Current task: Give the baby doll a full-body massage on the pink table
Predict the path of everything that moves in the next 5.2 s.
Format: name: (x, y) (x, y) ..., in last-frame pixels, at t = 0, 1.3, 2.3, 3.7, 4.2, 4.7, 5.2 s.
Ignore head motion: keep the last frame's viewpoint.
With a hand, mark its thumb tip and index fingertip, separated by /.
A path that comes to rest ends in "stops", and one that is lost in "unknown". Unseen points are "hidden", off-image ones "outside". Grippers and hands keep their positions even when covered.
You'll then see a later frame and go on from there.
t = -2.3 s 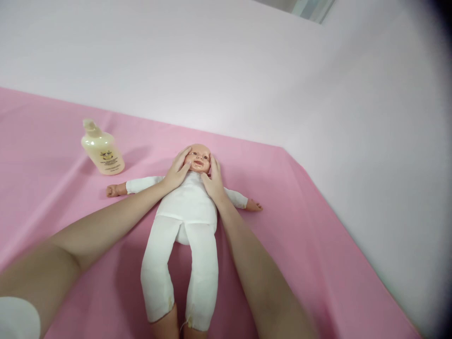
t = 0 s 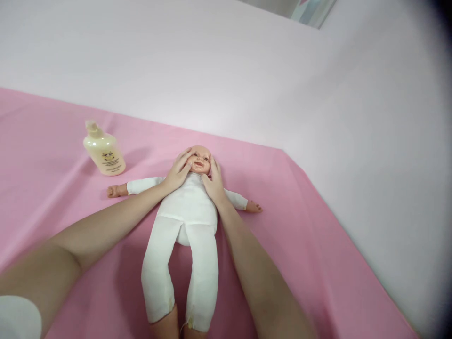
baby doll with white cloth body: (189, 209) (189, 209) (189, 209) (191, 207) (155, 241) (192, 230) (197, 210)
left hand: (191, 162)/(195, 152) (192, 160)/(196, 152) (182, 142)/(186, 140) (202, 171)/(190, 158) unknown
right hand: (202, 173)/(209, 154) (207, 165)/(210, 154) (210, 167)/(213, 156) (202, 220)/(217, 200) (145, 277)/(155, 226) (196, 230)/(221, 195) (205, 201)/(211, 191)

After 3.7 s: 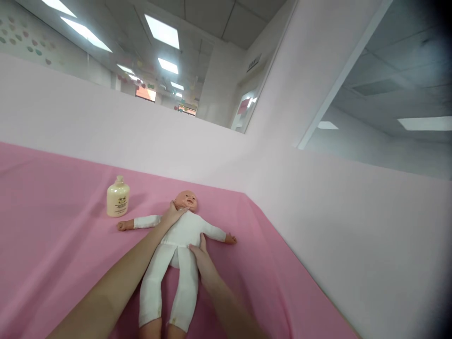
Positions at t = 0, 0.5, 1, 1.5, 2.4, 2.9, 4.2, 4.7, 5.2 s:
baby doll with white cloth body: (181, 236) (174, 238) (188, 241) stops
right hand: (191, 243)/(200, 229) (169, 260)/(171, 234) (191, 240)/(204, 221) (193, 228)/(195, 222) (201, 225)/(206, 231) (205, 225)/(204, 226) (196, 235)/(187, 233) (207, 225)/(196, 232) (194, 234)/(189, 222)

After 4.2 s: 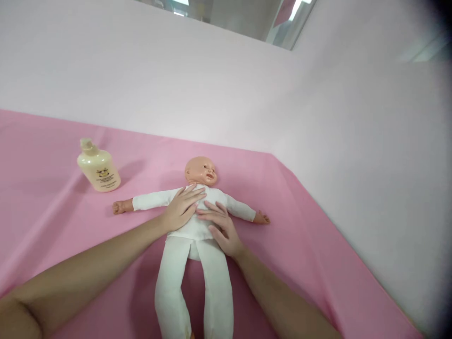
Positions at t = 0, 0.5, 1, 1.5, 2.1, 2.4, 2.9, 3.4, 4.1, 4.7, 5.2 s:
left hand: (196, 202)/(207, 195) (196, 203)/(207, 198) (202, 216)/(210, 221) (202, 213)/(210, 218) (202, 212)/(210, 217) (201, 211)/(208, 215) (194, 198)/(203, 191) (197, 201)/(207, 194) (196, 204)/(206, 196) (187, 201)/(181, 190) (187, 204)/(177, 193)
right hand: (207, 224)/(195, 218) (224, 209)/(208, 217) (204, 222)/(198, 203) (206, 217)/(200, 201) (206, 215)/(200, 203) (207, 215)/(201, 201) (209, 218)/(200, 214) (208, 220)/(200, 221) (213, 211)/(209, 200) (222, 203)/(222, 211) (222, 202)/(240, 191)

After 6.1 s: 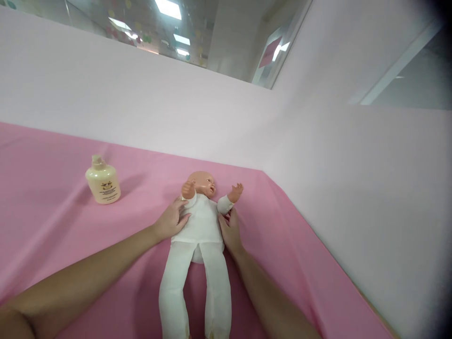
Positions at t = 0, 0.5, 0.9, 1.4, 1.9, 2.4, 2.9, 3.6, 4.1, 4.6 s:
left hand: (188, 213)/(190, 202) (182, 197)/(181, 189) (180, 207)/(193, 196) (181, 206)/(190, 191) stops

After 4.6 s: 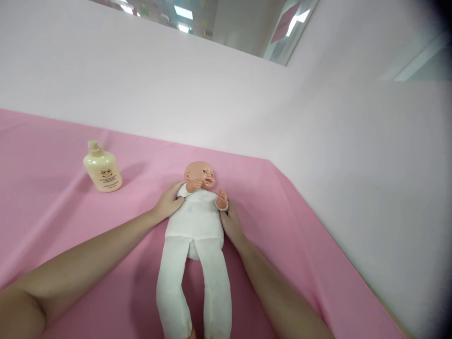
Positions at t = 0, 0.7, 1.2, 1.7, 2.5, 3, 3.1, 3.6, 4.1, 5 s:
left hand: (181, 197)/(189, 182) (182, 197)/(189, 182) (182, 196)/(189, 182) (182, 197)/(189, 182) (181, 199)/(194, 186) (183, 195)/(189, 182) (184, 194)/(188, 181) (181, 187)/(182, 172) (187, 192)/(197, 182) (187, 193)/(184, 174)
right hand: (220, 207)/(220, 194) (219, 207)/(220, 194) (219, 207)/(220, 194) (219, 206)/(220, 194) (220, 211)/(215, 197) (221, 205)/(221, 194) (223, 204)/(223, 193) (238, 199)/(246, 191) (225, 206)/(220, 194) (223, 201)/(229, 190)

